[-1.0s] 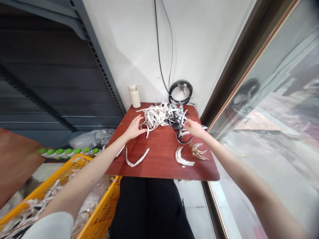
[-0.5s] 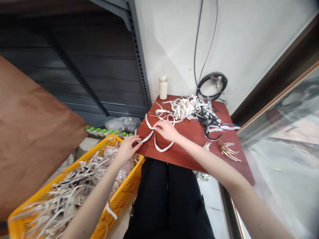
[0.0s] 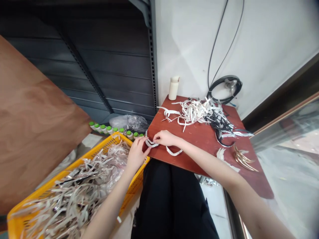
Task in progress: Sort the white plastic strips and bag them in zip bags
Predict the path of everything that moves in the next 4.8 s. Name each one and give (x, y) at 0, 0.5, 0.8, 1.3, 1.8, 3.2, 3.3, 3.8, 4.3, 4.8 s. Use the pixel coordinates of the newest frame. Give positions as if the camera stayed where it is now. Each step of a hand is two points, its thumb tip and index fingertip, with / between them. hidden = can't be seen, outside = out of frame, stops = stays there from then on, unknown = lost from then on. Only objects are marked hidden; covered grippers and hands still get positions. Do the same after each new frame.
curved white plastic strip: (168, 112) (167, 111) (167, 111) (176, 107) (174, 121) (154, 125) (156, 128) (170, 131) (173, 145) hidden
left hand: (150, 146)/(149, 138) (151, 149)/(152, 144) (151, 149)/(152, 142) (153, 149)/(153, 139) (173, 126)/(174, 118) (156, 134)/(154, 134) (158, 135)/(156, 135) (174, 136)/(172, 136) (178, 159)/(180, 151) (181, 161)/(183, 153)
right hand: (155, 140)/(154, 143) (165, 118)/(165, 116) (164, 118)/(167, 116) (180, 106)/(178, 107) (185, 122)/(182, 123) (174, 144)/(174, 148) (175, 139)/(174, 143) (178, 139)/(176, 138) (181, 147)/(180, 148) (180, 131)/(177, 131)

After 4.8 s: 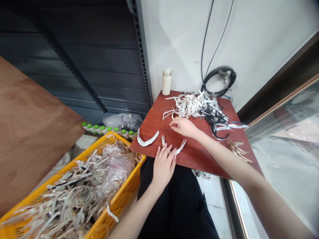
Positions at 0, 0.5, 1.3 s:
thin white plastic strip: (167, 113) (165, 113) (174, 141)
right hand: (173, 127)/(170, 127) (170, 112)/(168, 113) (180, 130)/(179, 135)

